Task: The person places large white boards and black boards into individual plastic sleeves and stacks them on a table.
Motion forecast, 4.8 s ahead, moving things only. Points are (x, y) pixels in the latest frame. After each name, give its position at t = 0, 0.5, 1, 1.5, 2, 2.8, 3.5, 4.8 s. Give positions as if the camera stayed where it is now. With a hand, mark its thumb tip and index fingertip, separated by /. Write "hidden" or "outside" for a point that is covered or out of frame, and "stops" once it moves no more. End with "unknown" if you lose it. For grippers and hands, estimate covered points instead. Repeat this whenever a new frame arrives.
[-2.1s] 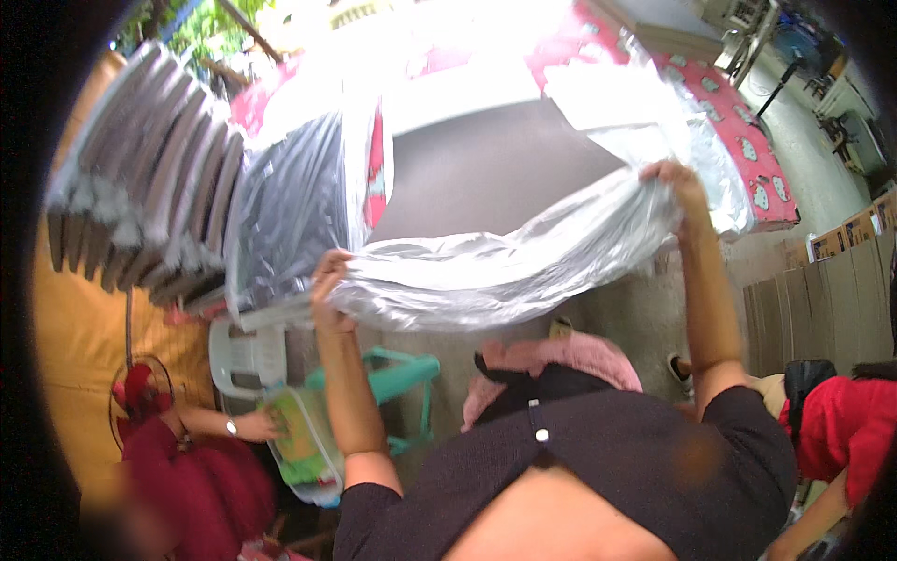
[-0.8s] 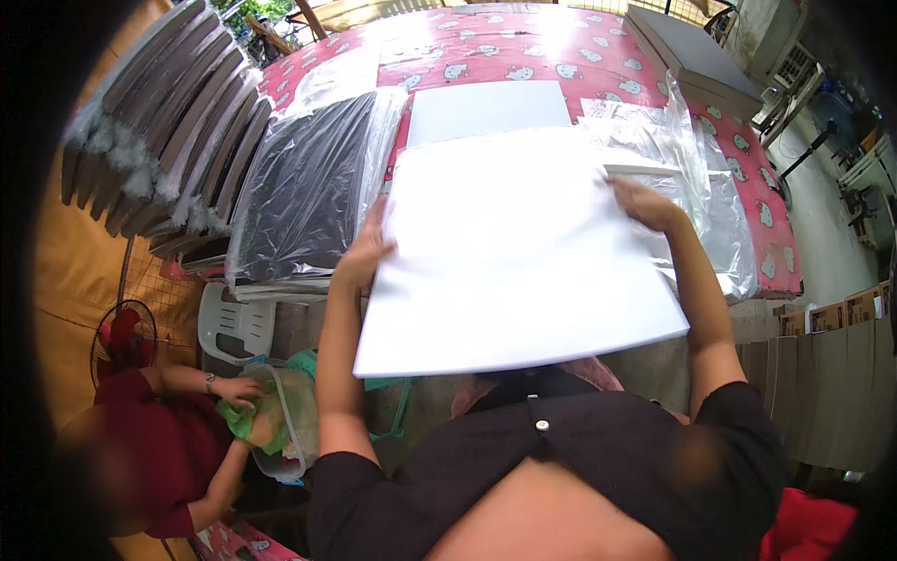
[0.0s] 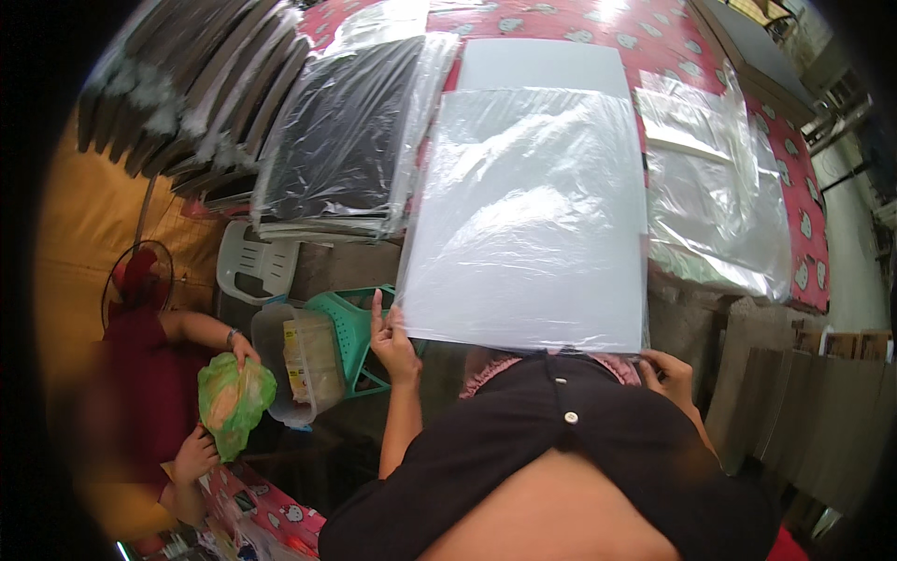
large black-and-white board: (530, 210) (464, 158) (348, 127) stops
clear plastic sleeve: (530, 210) (468, 156) (348, 127) stops
clear plastic sleeve: hidden hidden hidden (729, 204) (726, 186) (577, 247) (487, 278) (420, 328)
left hand: (398, 313)/(381, 295) (320, 236)/(305, 228) (381, 287)/(364, 276) (480, 231)/(471, 211) (603, 242)/(595, 192) (493, 237)/(499, 240) (380, 257)/(374, 251) (319, 309)/(338, 295)
right hand: (646, 364)/(649, 344) (570, 288)/(568, 276) (376, 205)/(390, 210) (704, 230)/(717, 217) (692, 210)/(691, 205) (659, 167)/(645, 174) (550, 187)/(562, 178) (524, 365)/(521, 355)

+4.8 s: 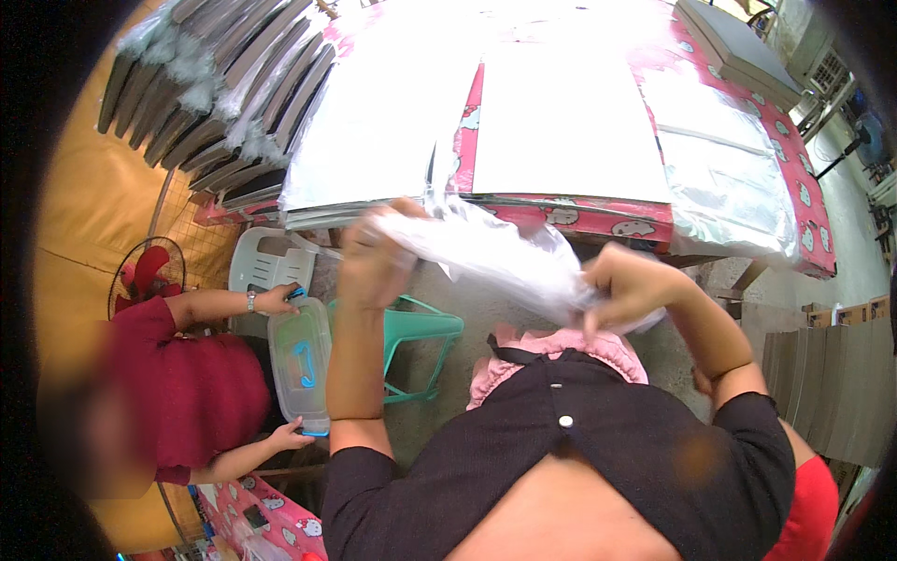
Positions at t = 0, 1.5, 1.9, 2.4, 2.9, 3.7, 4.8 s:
large black-and-white board: (563, 112) (563, 112) (563, 112) (563, 112) (569, 140) (567, 172) (557, 11)
clear plastic sleeve: (498, 259) (584, 230) (576, 222) (571, 213) (571, 232) (563, 295) (564, 9)
left hand: (395, 232)/(414, 223) (479, 211)/(502, 201) (458, 169)/(488, 173) (485, 180)/(473, 180) (475, 199)/(469, 192) (464, 264)/(459, 262) (435, 18)/(430, 15)
right hand: (590, 309)/(584, 303) (694, 245)/(678, 247) (682, 239)/(674, 229) (666, 193)/(672, 190) (668, 212)/(675, 204) (666, 269)/(670, 253) (708, 23)/(703, 11)

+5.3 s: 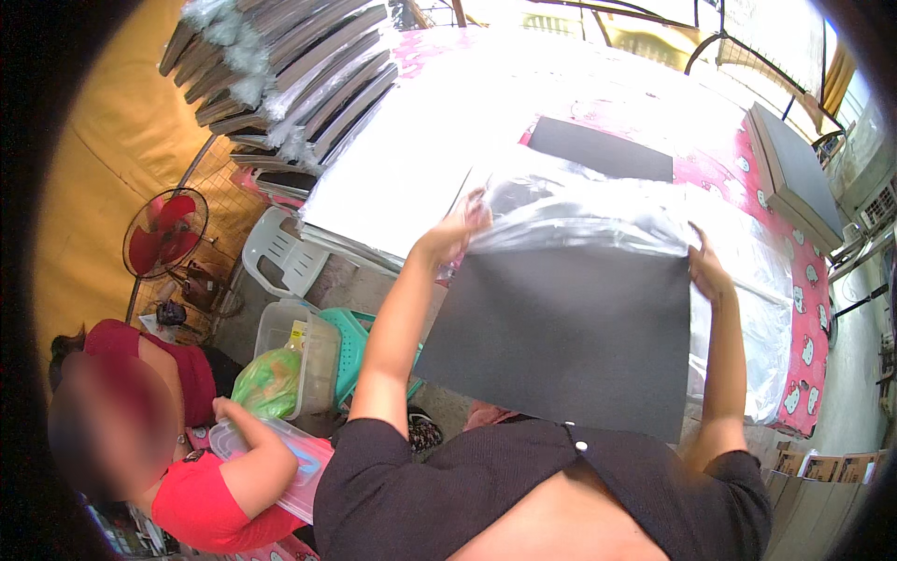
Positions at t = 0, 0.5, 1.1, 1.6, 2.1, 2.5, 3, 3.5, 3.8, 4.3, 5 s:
large black-and-white board: (575, 288) (558, 292) (552, 262) (424, 160) (411, 159) stops
clear plastic sleeve: (582, 208) (567, 252) (557, 260) (426, 159) (411, 159) stops
clear plastic sleeve: hidden hidden hidden hidden hidden hidden hidden (708, 345) (729, 347) (658, 372) (500, 528)
clear plastic sleeve: hidden hidden hidden hidden (720, 341) (723, 346) (754, 344) (769, 311) (816, 306) (768, 255) (766, 364)
left hand: (494, 222)/(482, 193) (450, 298)/(454, 265) (421, 300)/(437, 296) (332, 274)/(312, 264) (425, 278)/(413, 262) (640, 337)/(646, 308) (730, 331)/(732, 293) (663, 372)/(685, 360) (668, 354)/(684, 349) (568, 369)/(576, 367) (416, 533)/(433, 526)
right hand: (682, 241)/(689, 216) (683, 332)/(681, 308) (612, 414)/(617, 387) (438, 250)/(445, 236) (562, 352)/(569, 344) (713, 355)/(717, 346) (748, 321)/(737, 316) (787, 299)/(783, 296) (869, 225)/(872, 214) (739, 295)/(732, 285) (509, 517)/(512, 509)

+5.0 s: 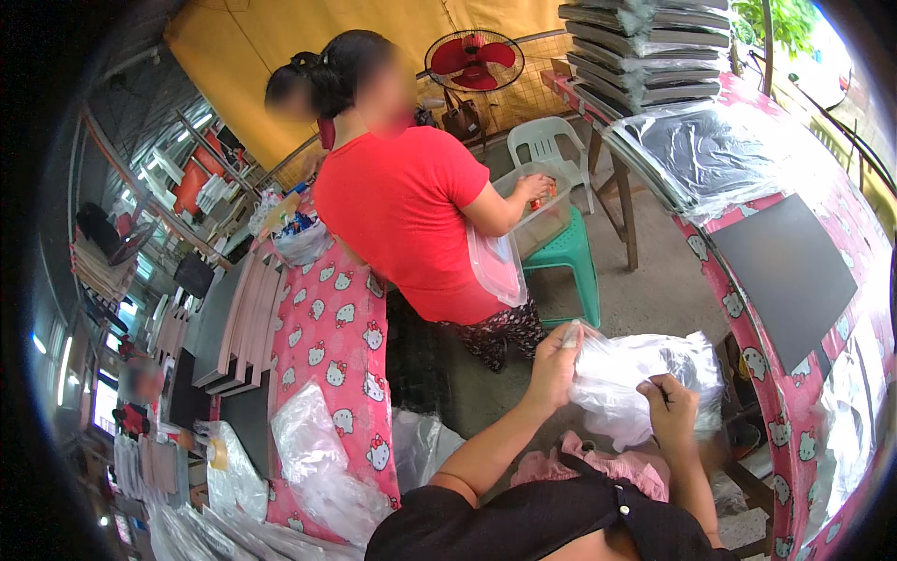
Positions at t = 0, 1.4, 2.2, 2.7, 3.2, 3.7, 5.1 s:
clear plastic sleeve: (638, 381) (679, 394) (610, 364) (648, 400) (604, 410) (584, 418) (604, 396)
left hand: (581, 327)/(593, 338) (674, 357)/(686, 342) (548, 342)/(535, 323) (652, 409)/(663, 365) (555, 374)/(542, 370) (531, 389)/(542, 379) (507, 410)/(521, 397)
right hand: (642, 387)/(647, 384) (732, 367)/(734, 371) (822, 403)/(841, 385) (669, 393)/(674, 359) (656, 371)/(645, 356) (646, 370)/(640, 372) (713, 371)/(699, 365)

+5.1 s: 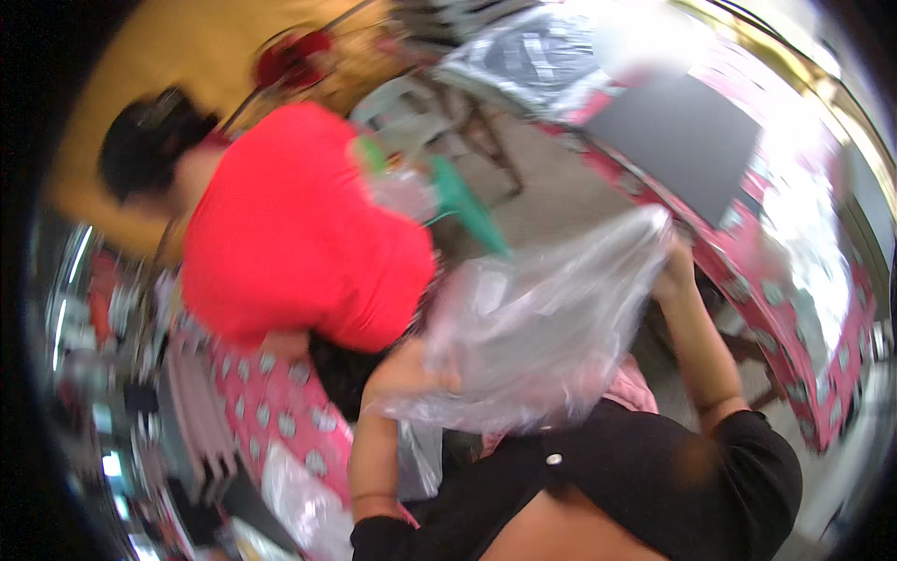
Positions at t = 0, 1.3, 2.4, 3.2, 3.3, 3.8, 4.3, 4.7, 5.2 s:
large black-and-white board: (680, 140) (690, 128) (728, 45) (727, 50) (722, 48) (671, 169) (655, 190) (670, 179) (658, 184)
clear plastic sleeve: (533, 330) (655, 219) (741, 64) (735, 51) (728, 55) (700, 123) (682, 157) (690, 154) (684, 125)
left hand: (443, 382)/(451, 363) (610, 136)/(599, 136) outside (631, 1)/outside outside (630, 73)/(629, 48) (587, 116)/(591, 98) (618, 134)/(628, 114) (634, 80)/(643, 72)
right hand: (642, 260)/(623, 259) (722, 235)/(733, 240) (860, 120)/(858, 122) (810, 116)/(812, 113) (819, 109)/(820, 105) (775, 157)/(780, 152) (760, 217)/(768, 202) (721, 210)/(723, 184) (730, 143)/(731, 119)

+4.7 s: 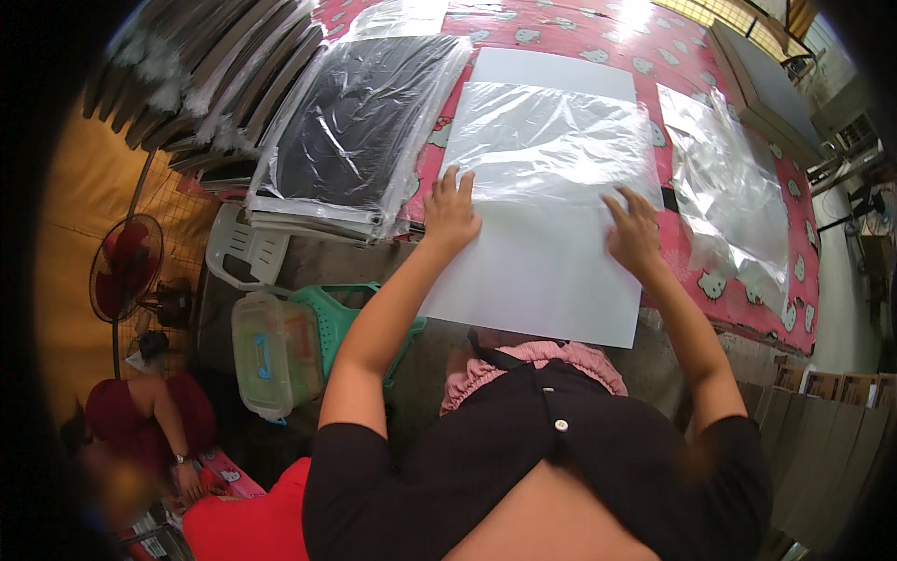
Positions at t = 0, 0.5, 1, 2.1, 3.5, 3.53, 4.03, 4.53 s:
large black-and-white board: (544, 203) (530, 211) (528, 207) (542, 214) (360, 119) stops
clear plastic sleeve: (549, 144) (530, 114) (530, 179) (542, 214) (360, 119) stops
clear plastic sleeve: (729, 196) (729, 196) (729, 196) (729, 196) (729, 196) (729, 196) (729, 196) (695, 216)
left hand: (465, 207)/(465, 174) (454, 140)/(461, 123) (409, 256)/(405, 225) (426, 286)/(407, 261) (269, 303)/(253, 298) (269, 301)/(253, 295) (499, 190)/(479, 147) (670, 207)/(676, 193)
right hand: (622, 226)/(614, 196) (601, 133)/(593, 102) (644, 268)/(647, 239) (677, 350)/(681, 323) (386, 182)/(399, 194) (389, 196)/(403, 207) (727, 238)/(746, 217) (730, 186)/(724, 176)

